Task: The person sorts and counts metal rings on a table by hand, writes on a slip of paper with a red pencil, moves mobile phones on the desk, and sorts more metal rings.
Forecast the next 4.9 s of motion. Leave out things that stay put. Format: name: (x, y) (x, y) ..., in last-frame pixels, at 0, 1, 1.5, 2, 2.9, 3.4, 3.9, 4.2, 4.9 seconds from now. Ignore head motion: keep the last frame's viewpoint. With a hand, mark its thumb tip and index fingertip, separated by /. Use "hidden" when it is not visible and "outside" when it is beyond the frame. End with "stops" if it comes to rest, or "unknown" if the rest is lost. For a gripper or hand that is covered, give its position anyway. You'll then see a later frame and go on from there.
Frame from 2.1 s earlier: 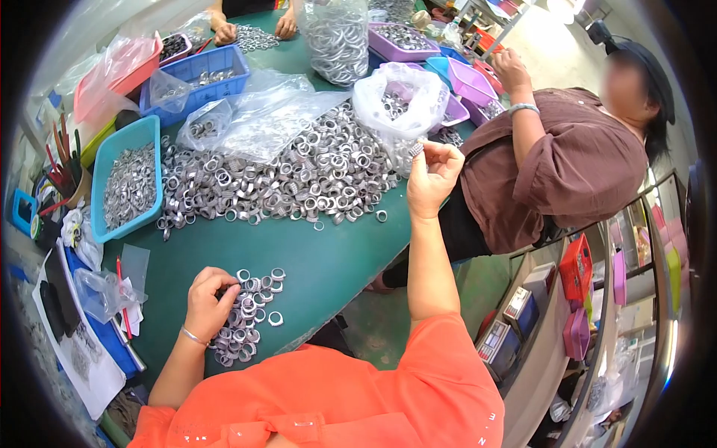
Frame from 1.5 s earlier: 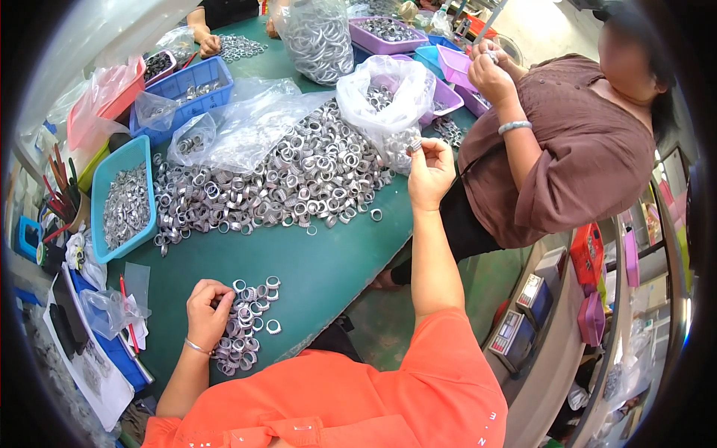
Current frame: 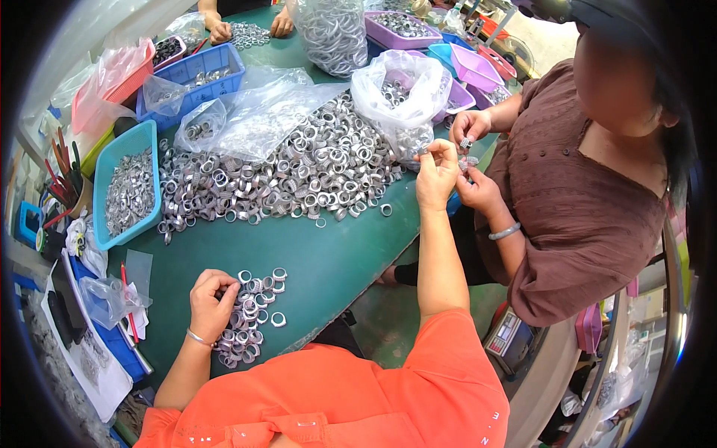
silver metal ring: (422, 155) (409, 148) (407, 149) (409, 147) (375, 165) (333, 182) (327, 208) (300, 252) (280, 306)
right hand: (421, 147)/(428, 144) (401, 152)/(417, 144) (399, 155)/(423, 144) (400, 153)/(417, 143) (380, 166)/(381, 160) (341, 180)/(341, 174) (329, 207)/(327, 202) (307, 249)/(304, 246) (287, 199)/(293, 196)

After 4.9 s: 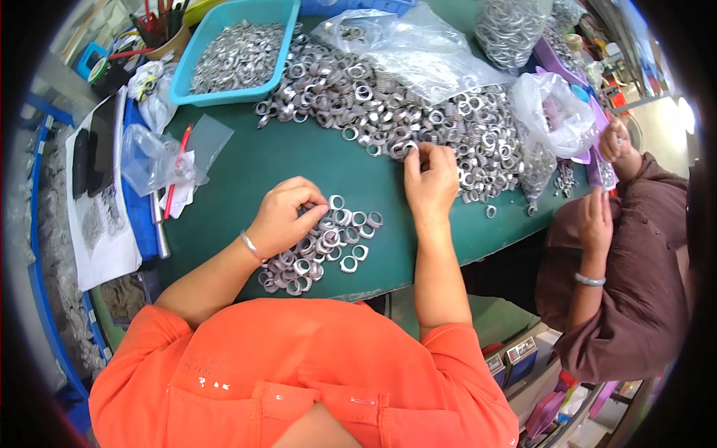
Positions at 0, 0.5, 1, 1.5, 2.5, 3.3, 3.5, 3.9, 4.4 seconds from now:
silver metal ring: (411, 147) (391, 197) (368, 173) (386, 167) (383, 181) (383, 181) (383, 181) (383, 181) (393, 174)
left hand: (322, 208)/(321, 205) (316, 208)/(315, 206) (315, 208)/(314, 205) (315, 205)/(314, 202) (250, 336)/(244, 321) (289, 331)/(274, 287) (286, 323)/(270, 288) (265, 314)/(260, 294) (309, 239)/(304, 206)
right hand: (414, 149)/(420, 149) (398, 196)/(398, 188) (374, 173)/(372, 167) (391, 170)/(390, 165) (398, 314)/(393, 299) (335, 334)/(344, 289) (336, 322)/(348, 287) (407, 230)/(408, 224) (403, 160)/(403, 158)

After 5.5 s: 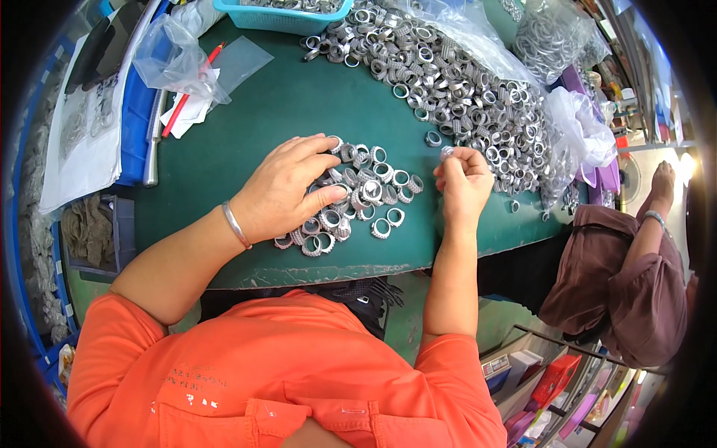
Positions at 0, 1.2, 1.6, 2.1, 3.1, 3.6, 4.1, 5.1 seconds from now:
silver metal ring: (434, 139) hidden hidden hidden (419, 179) (421, 183) hidden hidden
right hand: (448, 154)/(446, 152) (435, 165)/(466, 147) (436, 172)/(465, 142) (410, 156)/(416, 144) (420, 178)/(441, 164) (422, 178)/(438, 169) (452, 31)/(451, 24) (224, 108)/(218, 106)

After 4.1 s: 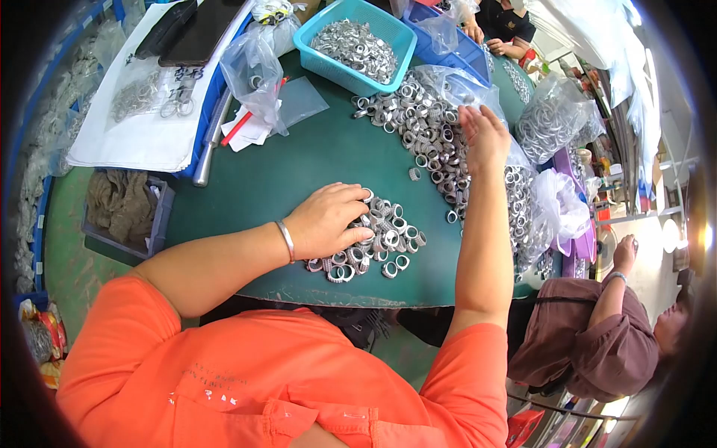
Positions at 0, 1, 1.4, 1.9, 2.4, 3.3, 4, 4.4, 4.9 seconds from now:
red pencil: (251, 113) (251, 113) (251, 113) (251, 113) (251, 113) (329, 252) (396, 244) (405, 208) (416, 211)
white paper slip: hidden (260, 132) (264, 130) (270, 139) (256, 187) (259, 242) (253, 242) stops
small pile of metal rings: (372, 235) (372, 235) (372, 235) (372, 235) (372, 235) (372, 235) (373, 231) (383, 196) (391, 202)
right hand: (472, 116)/(472, 108) (277, 134)/(271, 130) (279, 130)/(275, 128) (274, 136)/(275, 129) (273, 169)/(260, 157) (322, 244)/(334, 235) (354, 281)/(400, 213) (359, 231)/(405, 181) (371, 226)/(413, 184)

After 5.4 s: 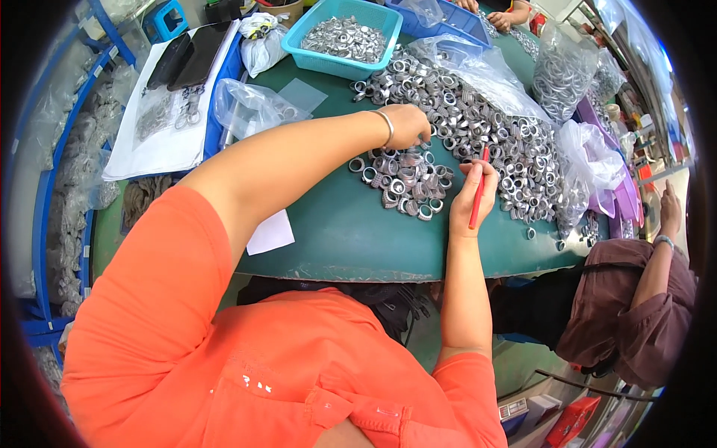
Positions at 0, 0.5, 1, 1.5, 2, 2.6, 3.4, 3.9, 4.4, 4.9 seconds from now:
red pencil: (479, 188) (487, 191) (335, 261) (384, 260) (357, 255) (348, 253) (345, 255) (351, 256) (355, 256) (356, 262)
white paper slip: (269, 232) (269, 232) (285, 241) (340, 243) stops
left hand: (419, 144)/(421, 139) (446, 104)/(445, 92) (271, 294)/(267, 250) (299, 274)/(319, 253) (304, 274)/(312, 262) stops
right hand: (477, 166)/(473, 161) (484, 165)/(483, 160) (327, 248)/(316, 232) (372, 246)/(376, 222) (332, 238)/(347, 245) (330, 241)/(342, 242) (327, 240)/(337, 243) (331, 241)/(342, 247) stops

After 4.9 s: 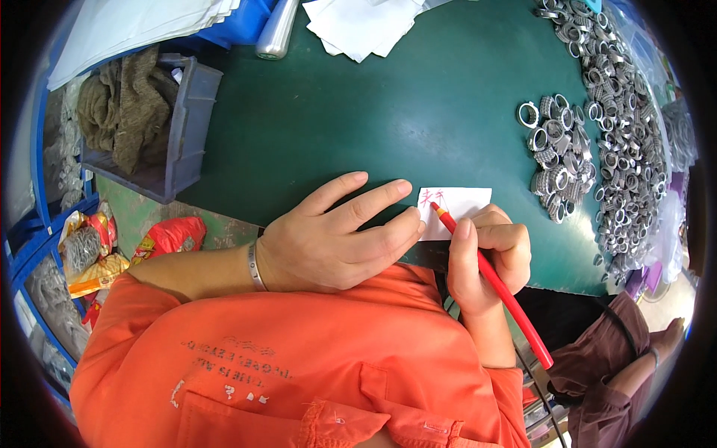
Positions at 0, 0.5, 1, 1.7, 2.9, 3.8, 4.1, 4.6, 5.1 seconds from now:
red pencil: (495, 282) (501, 279) (501, 280) (505, 280) (306, 76) (337, 48) stops
white paper slip: (453, 213) (452, 212) hidden hidden (453, 206) (453, 206) (441, 217) (660, 88) (626, 63)
right hand: (466, 212)/(480, 238) (470, 209)/(483, 234) (473, 208)/(486, 234) (475, 209)/(487, 234) (393, 45)/(356, 2) (457, 124)/(455, 93) (452, 213)/(462, 199) (663, 86)/(664, 92) (630, 59)/(630, 72)

